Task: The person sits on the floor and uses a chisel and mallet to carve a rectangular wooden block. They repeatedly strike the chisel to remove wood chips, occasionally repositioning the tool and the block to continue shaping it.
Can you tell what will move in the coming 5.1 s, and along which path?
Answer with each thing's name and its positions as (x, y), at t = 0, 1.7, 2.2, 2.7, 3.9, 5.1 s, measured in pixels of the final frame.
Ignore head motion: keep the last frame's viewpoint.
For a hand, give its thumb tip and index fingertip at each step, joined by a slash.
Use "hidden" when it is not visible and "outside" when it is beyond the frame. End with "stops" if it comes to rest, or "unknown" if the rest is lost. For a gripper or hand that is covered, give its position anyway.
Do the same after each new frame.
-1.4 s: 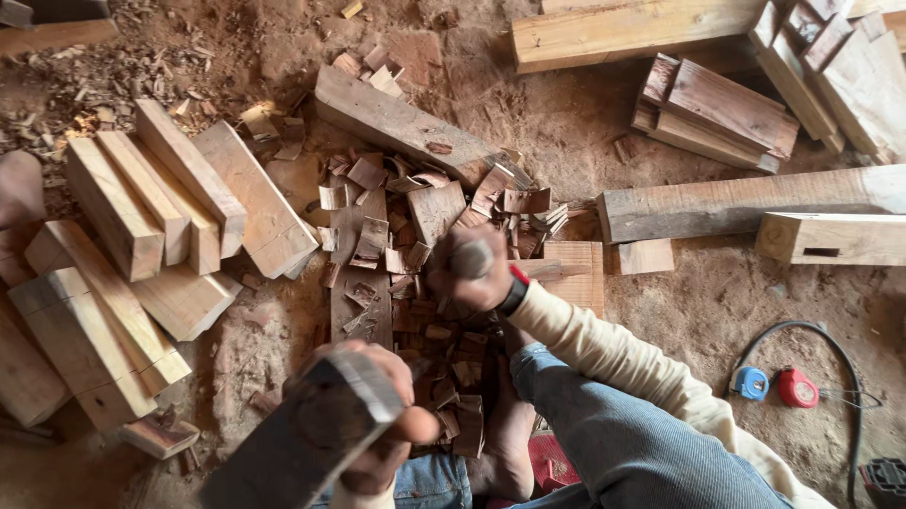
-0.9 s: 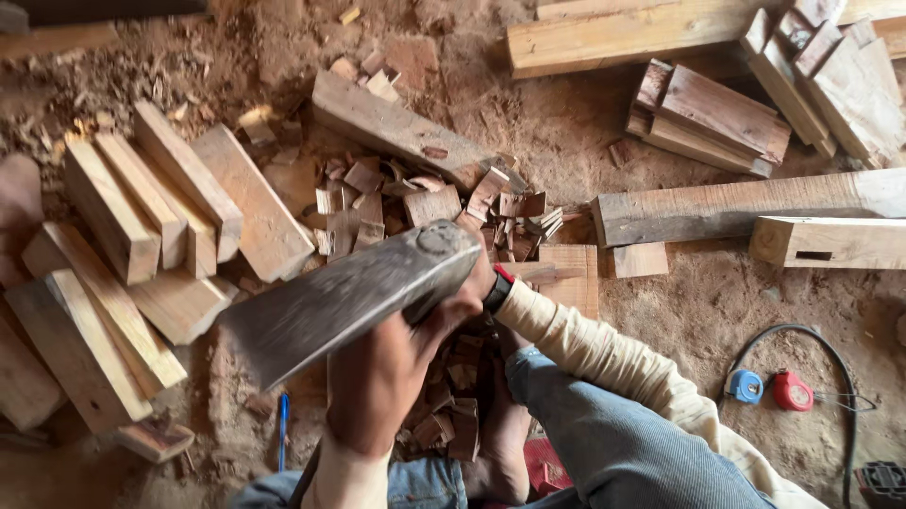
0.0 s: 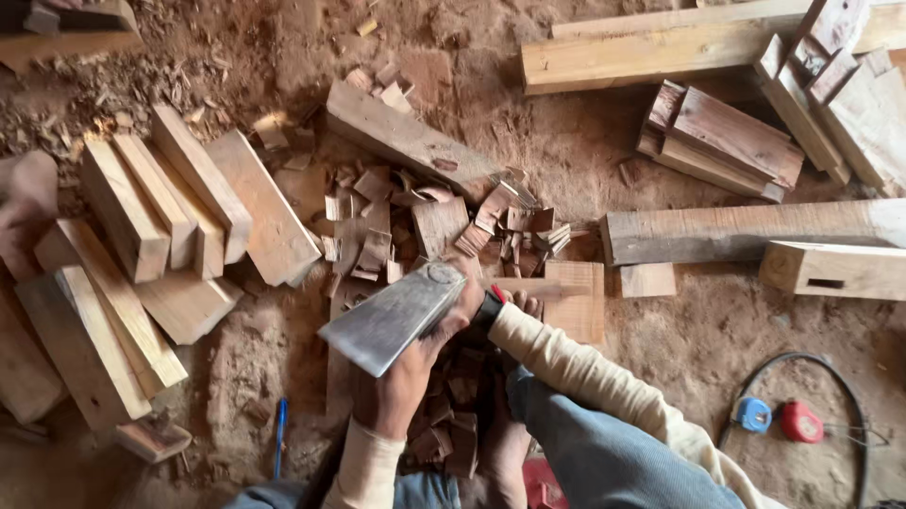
steel adze-style hammer with wooden handle: (396, 320) (285, 392) (319, 380) (291, 414) (276, 401) (274, 380)
wooden-handled chisel: (464, 283) (477, 225) (528, 243) (502, 194) (457, 224) (495, 198)
small rectangular wooden block being carved: (515, 288) (515, 288) (483, 283) (501, 280) stops
left hand: (459, 301)/(414, 277) (381, 382)/(390, 323) (349, 349)/(374, 318) (369, 382)/(375, 334) (403, 339)/(386, 334) (407, 316)/(386, 337)
right hand: (426, 304)/(407, 249) (460, 243)/(461, 229) (462, 279)/(464, 262) (504, 226)/(491, 193) (433, 242)/(431, 225) (461, 203)/(477, 205)

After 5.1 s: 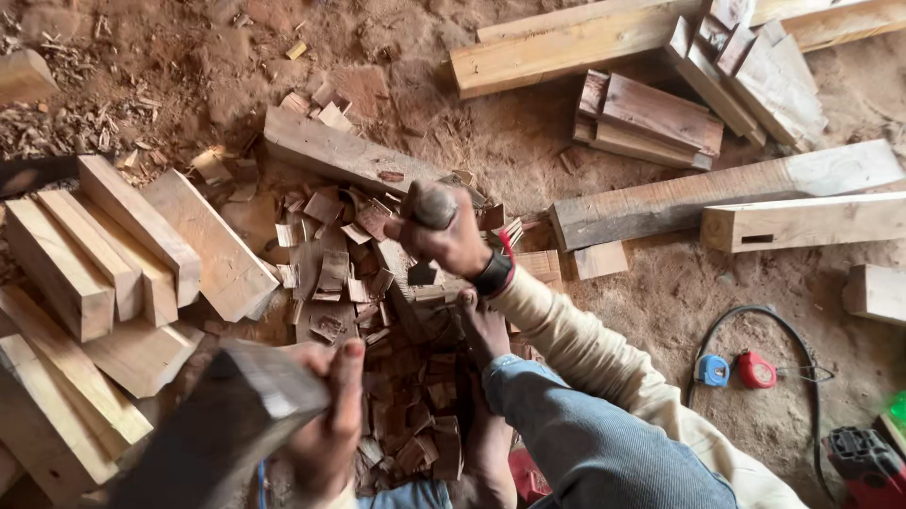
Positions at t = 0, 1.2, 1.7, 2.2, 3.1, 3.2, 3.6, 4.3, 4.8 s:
steel adze-style hammer with wooden handle: (226, 427) (254, 430) (243, 433) (240, 445) (217, 385) (245, 369) (161, 311) (138, 313) (268, 438)
wooden-handled chisel: (430, 215) (414, 241) (406, 242) (410, 245) (412, 258) (411, 257) (413, 265) (415, 260) (425, 232)
left hand: (355, 342)/(338, 366) (333, 368)/(316, 404) (332, 366)/(318, 401) (334, 375)/(309, 379) (201, 440)/(205, 425) (269, 378)/(265, 361) (359, 359)/(346, 331) (361, 391)/(346, 372) (354, 356)/(333, 360)
right hand: (397, 224)/(414, 224) (392, 263)/(401, 248) (389, 264)/(395, 248) (390, 271)/(391, 250) (405, 286)/(403, 234) (406, 284)/(408, 232) (407, 289)/(404, 254) (411, 288)/(402, 244) (408, 246)/(412, 232)

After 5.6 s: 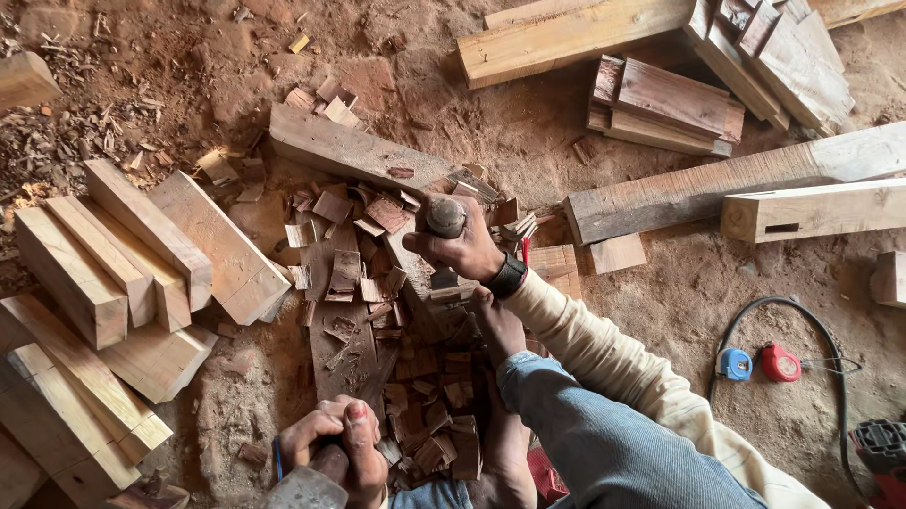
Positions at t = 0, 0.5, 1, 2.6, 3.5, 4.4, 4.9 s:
steel adze-style hammer with wooden handle: (311, 485) (303, 483) (260, 464) (373, 325) (279, 379) (273, 444) (238, 474)
wooden-handled chisel: (444, 225) (429, 233) (426, 250) hidden (446, 276) (490, 237) (515, 225)
small rectangular wooden block being carved: (467, 290) (467, 290) (467, 290) (467, 290) (467, 290) (467, 290) (466, 259)
left hand: (355, 407)/(330, 413) (350, 403)/(326, 411) (351, 374)/(324, 366) (393, 333)/(380, 323) (404, 354)/(392, 336) (381, 360)/(375, 386) (310, 400)/(290, 428)
right hand: (412, 239)/(425, 238) (412, 255)/(410, 236) (413, 279)/(412, 231) (433, 306)/(429, 256) (439, 307)/(428, 249) (466, 265)/(469, 253) (479, 277)/(462, 224)

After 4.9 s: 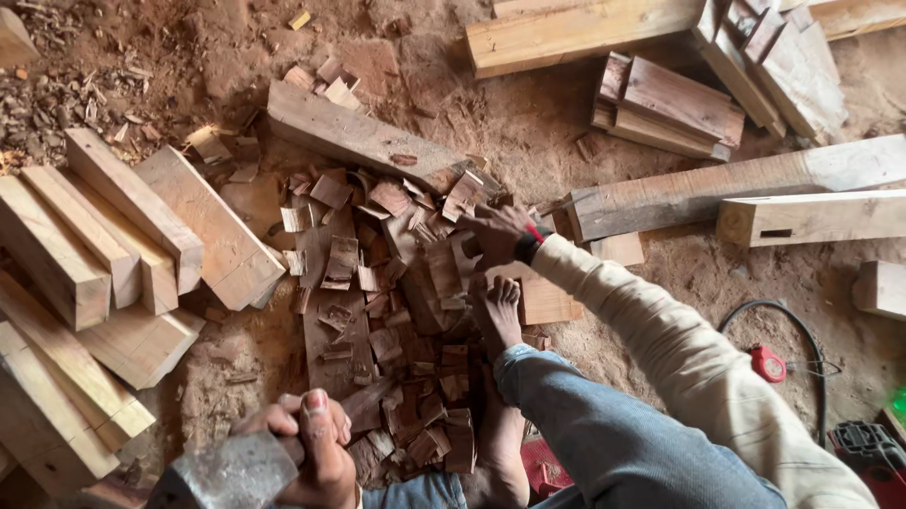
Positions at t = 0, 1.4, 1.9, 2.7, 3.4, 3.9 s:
steel adze-style hammer with wooden handle: (238, 474) (265, 492) (268, 494) (272, 488) (294, 482) (279, 472)
wooden-handled chisel: (517, 222) (527, 227) (522, 225) (480, 173) (450, 214) (436, 225)
small rectangular wooden block being carved: (478, 254) (474, 271) stops
left hand: (314, 395)/(293, 425) (335, 407)/(312, 431) (338, 408)/(316, 432) (347, 404)/(319, 425) (358, 408)/(328, 426) (376, 401)/(353, 398)
right hand: (477, 273)/(462, 218) (463, 290)/(480, 260) (464, 290)/(472, 257) (469, 212)/(457, 176) (417, 230)/(428, 222) (402, 242)/(412, 231)

